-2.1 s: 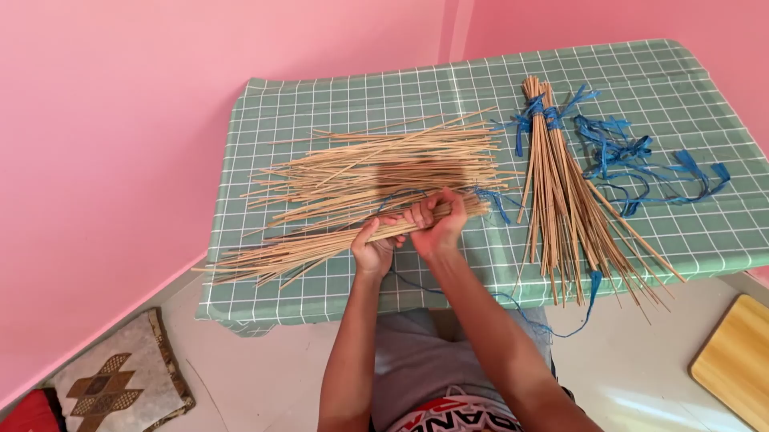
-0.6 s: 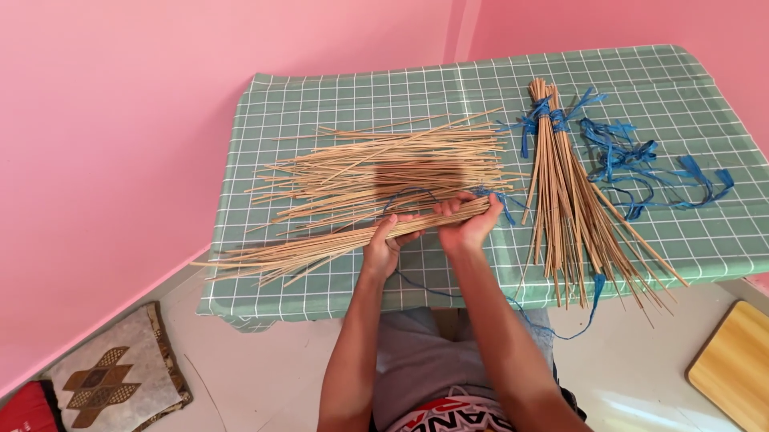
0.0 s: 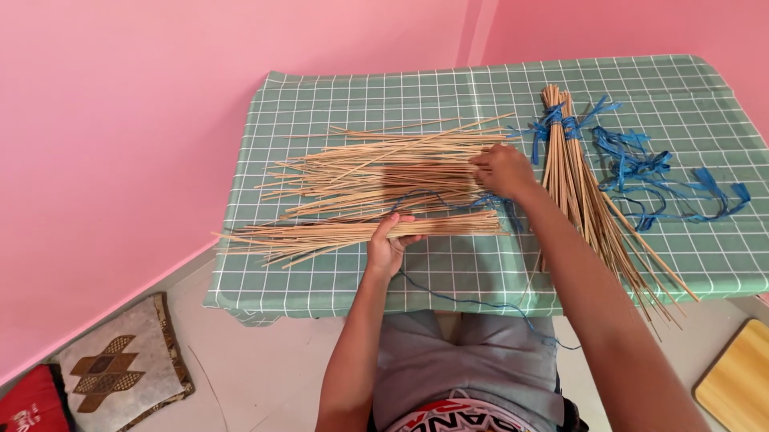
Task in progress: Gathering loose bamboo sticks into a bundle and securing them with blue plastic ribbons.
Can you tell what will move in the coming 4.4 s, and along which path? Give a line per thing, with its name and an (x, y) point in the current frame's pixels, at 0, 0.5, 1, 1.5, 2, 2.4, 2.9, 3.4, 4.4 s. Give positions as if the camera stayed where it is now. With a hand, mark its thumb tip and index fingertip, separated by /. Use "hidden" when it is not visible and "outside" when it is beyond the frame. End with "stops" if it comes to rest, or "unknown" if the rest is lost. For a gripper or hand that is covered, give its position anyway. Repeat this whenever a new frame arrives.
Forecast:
right hand: (477, 171)/(474, 164) (488, 166)/(487, 162) (487, 169)/(484, 166) (487, 171)/(485, 169) (491, 152)/(491, 150) (491, 166)/(482, 168) (495, 193)/(501, 177) (519, 220)/(498, 227) (553, 177)/(541, 166)

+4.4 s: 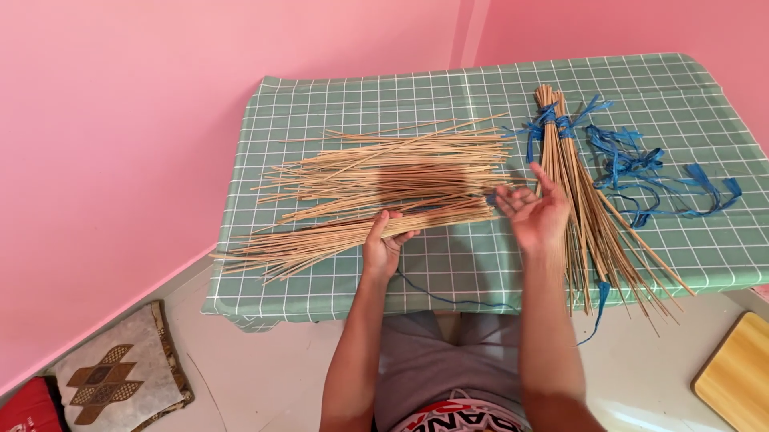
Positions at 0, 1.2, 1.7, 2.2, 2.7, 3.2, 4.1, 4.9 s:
left hand: (382, 213)/(395, 215) (395, 216)/(411, 216) (399, 219)/(416, 222) (399, 219)/(415, 224) (398, 217)/(414, 221) (393, 216)/(409, 221) (391, 214)/(405, 218) (405, 219)/(411, 203)
right hand: (547, 176)/(535, 165) (527, 207)/(484, 203) (539, 218)/(484, 221) (518, 218)/(482, 225) (519, 218)/(481, 220) (512, 214)/(477, 211) (478, 179)/(478, 178) (480, 219)/(466, 220)

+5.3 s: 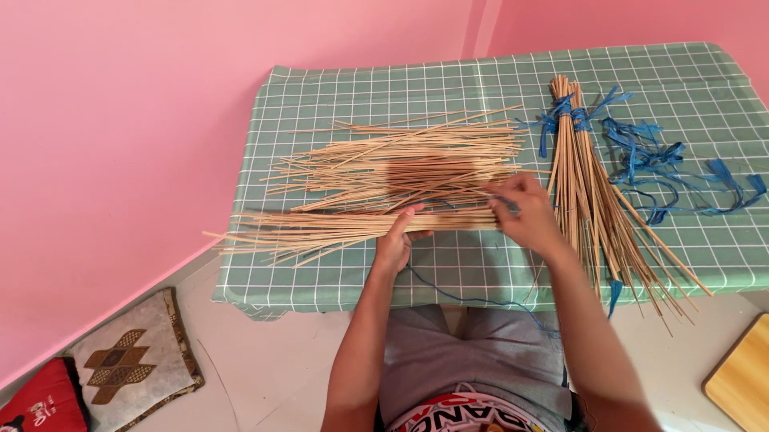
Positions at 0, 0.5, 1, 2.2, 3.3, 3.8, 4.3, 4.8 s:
left hand: (409, 210)/(419, 204) (406, 209)/(416, 205) (407, 211)/(417, 208) (404, 209)/(413, 206) (397, 205)/(405, 202) (396, 204)/(408, 208) (395, 203)/(409, 212) (410, 211)/(415, 217)
right hand: (489, 204)/(487, 194) (516, 234)/(545, 197) (513, 238)/(558, 201) (512, 232)/(546, 198) (509, 233)/(559, 201) (501, 237)/(518, 207) (473, 235)/(464, 218) (452, 222)/(452, 219)

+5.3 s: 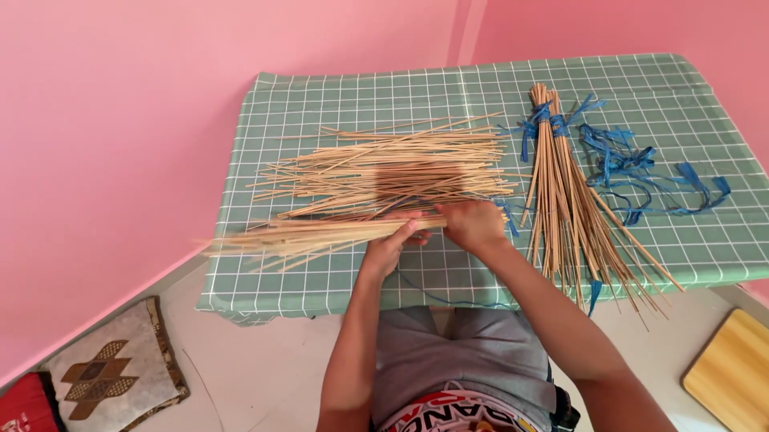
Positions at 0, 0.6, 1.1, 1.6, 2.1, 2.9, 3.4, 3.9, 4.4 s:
untied bundle of bamboo sticks: (358, 230) (333, 228) (316, 232) (326, 232) (341, 225) (359, 228) stops
long blue plastic ribbon: (506, 208) (506, 208) (482, 217) (487, 185) (542, 150) (557, 160) stops
left hand: (414, 223)/(418, 213) (359, 199)/(364, 234) (322, 207)/(326, 239) (325, 208)/(333, 238) (327, 208)/(366, 230) (341, 212)/(376, 231) (353, 208)/(389, 218) (362, 208)/(392, 197) (365, 206)/(390, 208)
right hand: (451, 228)/(452, 221) (439, 238)/(441, 229) (469, 230)/(463, 204) (496, 190)/(490, 191) (558, 147)/(566, 150) (448, 190)/(448, 184) (454, 145)/(454, 146) (474, 184)/(465, 189) (484, 191)/(481, 174)

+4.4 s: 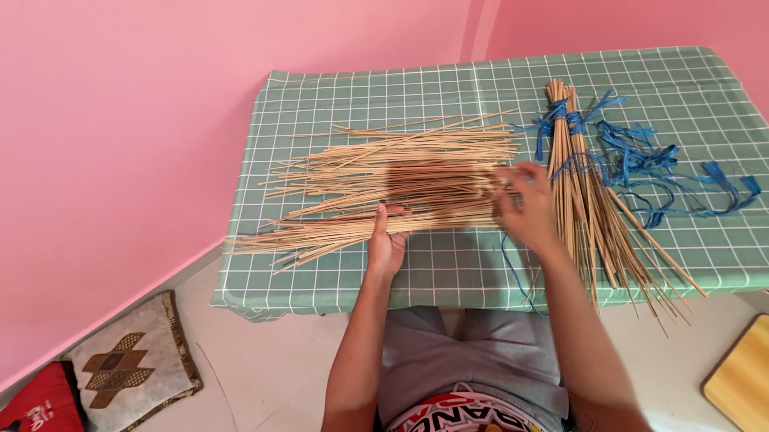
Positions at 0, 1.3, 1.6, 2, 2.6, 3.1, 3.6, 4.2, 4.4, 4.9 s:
right hand: (497, 191)/(494, 174) (539, 222)/(593, 192) (532, 216)/(579, 188) (541, 206)/(582, 191) (540, 208)/(580, 194) (536, 208)/(531, 202) (523, 218)/(516, 218) (459, 225)/(443, 199) (463, 218)/(451, 204) (463, 227)/(466, 220)

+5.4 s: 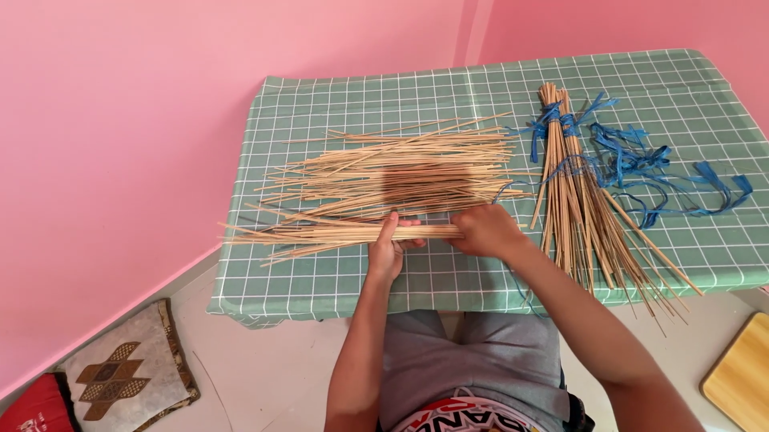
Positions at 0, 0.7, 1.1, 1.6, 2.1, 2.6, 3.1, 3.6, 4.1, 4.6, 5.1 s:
untied bundle of bamboo sticks: (368, 234) (365, 234) (367, 232) (366, 233) (366, 235) (364, 234) (369, 233) (372, 233) (372, 235) (368, 235) (402, 235)
long blue plastic ribbon: (566, 162) (566, 162) (566, 162) (566, 162) (566, 162) (566, 162) (569, 182) (581, 177) (557, 203) (531, 195) (514, 194)
left hand: (391, 215)/(406, 226) (394, 214)/(410, 227) (393, 215)/(411, 224) (394, 215)/(410, 215) (395, 214)/(405, 205) (391, 215)/(405, 212) (388, 214)/(402, 216) (387, 215)/(400, 221) (381, 218)/(395, 223) (374, 220)/(387, 224) (401, 218)/(413, 224)
right hand: (455, 243)/(463, 230) (466, 192)/(467, 193) (473, 179)/(471, 178) (464, 168)/(458, 170) (458, 199)/(444, 201) (463, 209)/(467, 205) (529, 206)/(530, 191) (592, 175)/(577, 146) (545, 200)/(561, 193) (504, 216)/(507, 211) (486, 219)/(480, 225)

